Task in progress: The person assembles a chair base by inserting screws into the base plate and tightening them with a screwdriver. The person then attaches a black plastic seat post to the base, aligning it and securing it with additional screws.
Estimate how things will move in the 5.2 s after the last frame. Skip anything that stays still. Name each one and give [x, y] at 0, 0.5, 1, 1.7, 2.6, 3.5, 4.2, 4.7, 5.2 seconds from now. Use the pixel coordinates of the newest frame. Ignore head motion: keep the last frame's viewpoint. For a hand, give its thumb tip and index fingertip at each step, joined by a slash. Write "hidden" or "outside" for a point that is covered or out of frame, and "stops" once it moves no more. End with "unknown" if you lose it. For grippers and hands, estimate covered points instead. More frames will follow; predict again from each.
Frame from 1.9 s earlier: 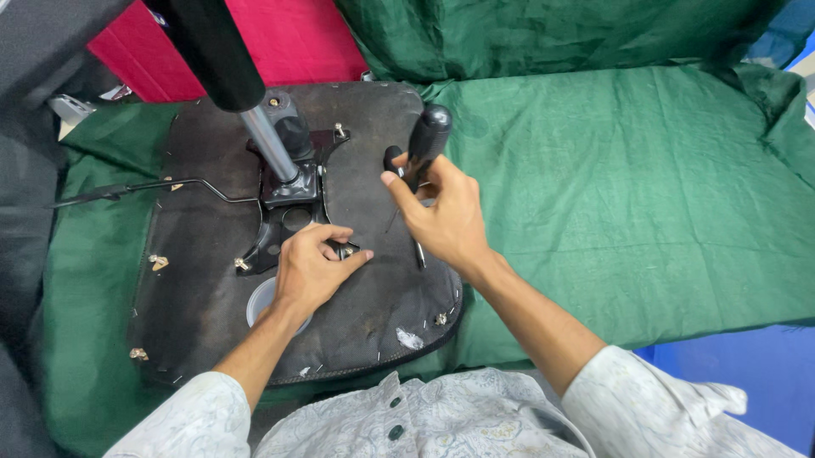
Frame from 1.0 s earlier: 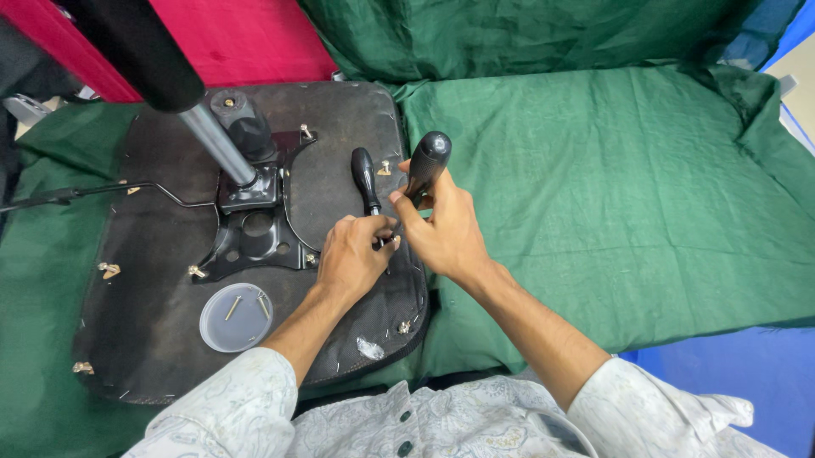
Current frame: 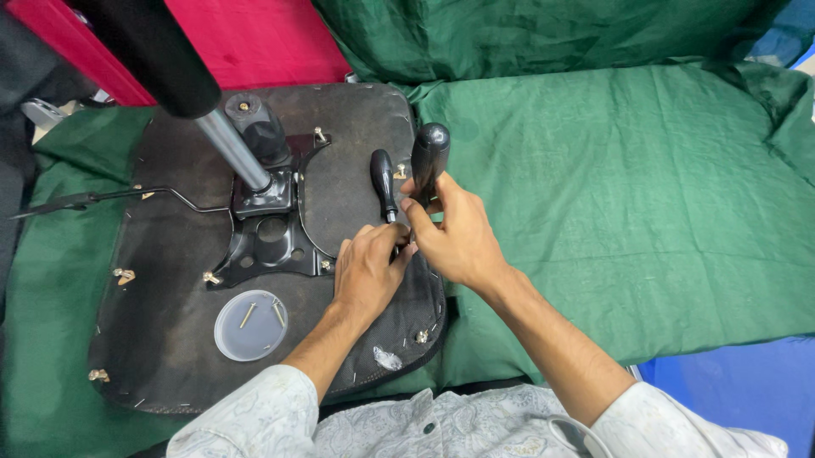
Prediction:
black-handled flat screwdriver: [427, 172] [393, 186] [402, 195] [397, 185] [415, 180] [443, 170] [416, 176] [430, 165] [395, 172]
right hand: [406, 201]/[410, 183] [382, 214]/[409, 211] [375, 216]/[409, 209] [389, 214]/[402, 205] [386, 208]/[397, 177] [424, 195]/[420, 164] [397, 207]/[399, 186] [392, 198]/[413, 186] [389, 210]/[399, 198]

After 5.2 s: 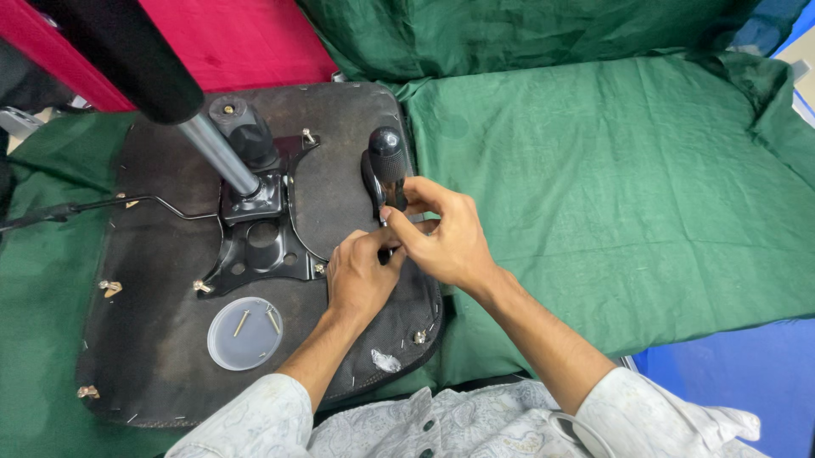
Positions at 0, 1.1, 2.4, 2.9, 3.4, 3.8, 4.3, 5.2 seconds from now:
black-handled flat screwdriver: [391, 174] [444, 183] [379, 193] [389, 189] [380, 190] [375, 194] [421, 184] [436, 259]
left hand: [404, 251]/[400, 241] [400, 249]/[398, 237] [401, 254]/[391, 246] [390, 251]/[389, 242] [394, 251]/[389, 242] [396, 254]/[385, 246] [379, 258]/[376, 226] [404, 348]/[400, 317]
right hand: [386, 213]/[395, 200] [415, 209]/[411, 186] [367, 220]/[401, 210] [372, 216]/[387, 208] [375, 217]/[386, 205] [362, 223]/[396, 216] [391, 214]/[404, 198] [409, 289]/[412, 276]

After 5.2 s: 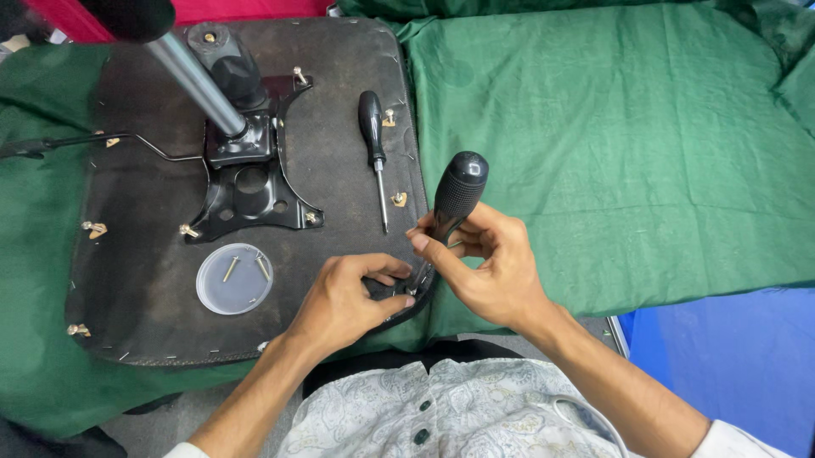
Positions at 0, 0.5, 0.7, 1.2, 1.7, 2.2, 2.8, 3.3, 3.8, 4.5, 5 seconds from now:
black-handled flat screwdriver: [450, 211] [443, 233] [441, 239] [437, 244] [439, 251] [421, 252] [402, 234] [383, 223] [406, 239] [417, 227] [436, 229]
left hand: [408, 304]/[405, 272] [412, 307]/[408, 287] stops
right hand: [419, 242]/[422, 229] [403, 262]/[426, 252] [400, 272]/[418, 260] [419, 280]/[412, 254] [398, 279]/[413, 258] [402, 280]/[389, 271] [374, 273]/[402, 257] [398, 272]/[395, 253] [386, 281]/[420, 259] [404, 267]/[407, 248] [395, 264]/[425, 249]

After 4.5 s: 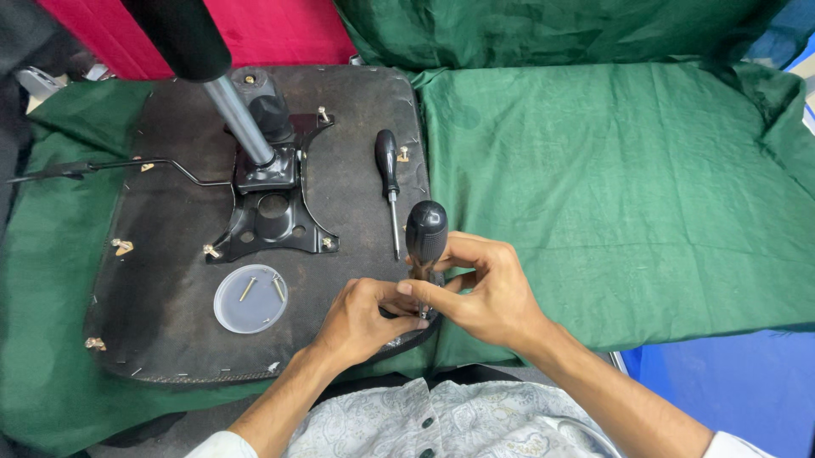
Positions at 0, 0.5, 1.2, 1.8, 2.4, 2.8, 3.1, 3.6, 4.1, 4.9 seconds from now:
black-handled flat screwdriver: [425, 248] [441, 250] [427, 242] [424, 248] [409, 189] [348, 211] stops
glossy black-handled screwdriver: [390, 182] [390, 182] [390, 182] [390, 182] [390, 182] [390, 182] [390, 182] [381, 180] [406, 180] [423, 245]
left hand: [422, 325]/[414, 308] [422, 325]/[415, 306] [422, 326]/[414, 308] [423, 324]/[414, 308] [425, 317]/[409, 296] [381, 263]/[374, 290] [364, 260]/[350, 292] [364, 267]/[339, 292] [366, 266]/[356, 249] [420, 326]/[408, 315]
right hand: [411, 286]/[414, 269] [402, 284]/[430, 270] [408, 286]/[406, 262] [404, 288]/[416, 271] [396, 231]/[404, 216] [342, 225]/[368, 222] [359, 203]/[376, 212] [370, 190]/[396, 161] [397, 190]/[415, 187] [421, 281]/[421, 240]

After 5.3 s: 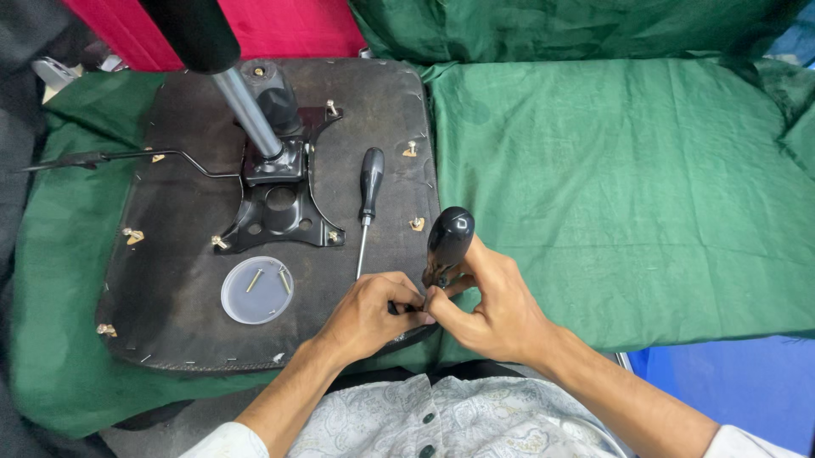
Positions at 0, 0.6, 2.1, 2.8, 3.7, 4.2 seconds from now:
glossy black-handled screwdriver: [446, 254] [458, 267] [452, 287] [423, 287] [443, 274] [427, 283]
right hand: [433, 290]/[431, 256] [437, 297]/[428, 268] [431, 315]/[431, 299] [418, 312]/[419, 295] [414, 306]/[417, 280] [417, 315]/[421, 300]

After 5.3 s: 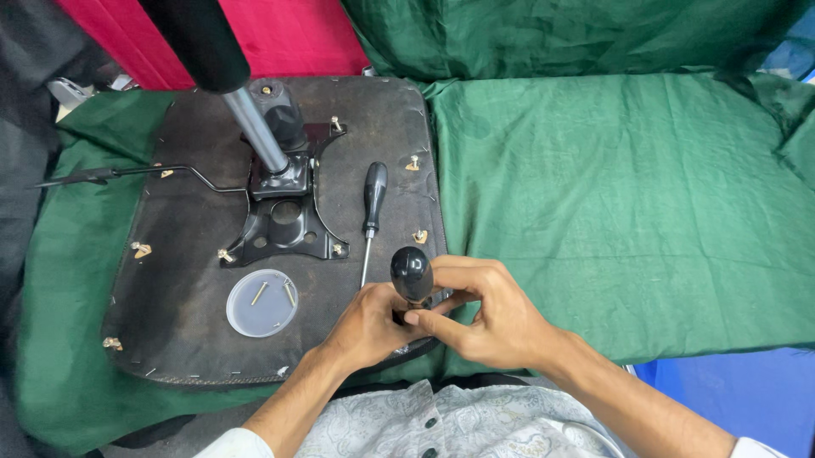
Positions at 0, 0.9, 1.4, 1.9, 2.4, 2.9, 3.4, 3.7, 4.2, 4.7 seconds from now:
glossy black-handled screwdriver: [414, 285] [434, 253] [422, 265] [417, 264] [354, 193] [317, 178] [302, 180] [291, 183] [285, 197] [275, 212]
left hand: [427, 327]/[407, 320] [431, 335]/[422, 319] [428, 329]/[414, 319] [424, 336]/[410, 322] [333, 262]/[317, 238] [325, 255]/[317, 250] [325, 256]/[317, 248] [324, 259]/[318, 253] [322, 258]/[317, 255] [312, 262]/[321, 247]
right hand: [412, 320]/[405, 305] [406, 291]/[424, 274] [420, 304]/[416, 278] [400, 298]/[425, 286] [337, 224]/[340, 199] [304, 213]/[306, 189] [293, 221]/[320, 215] [292, 222]/[310, 209] [281, 233]/[322, 220] [287, 242]/[289, 212]

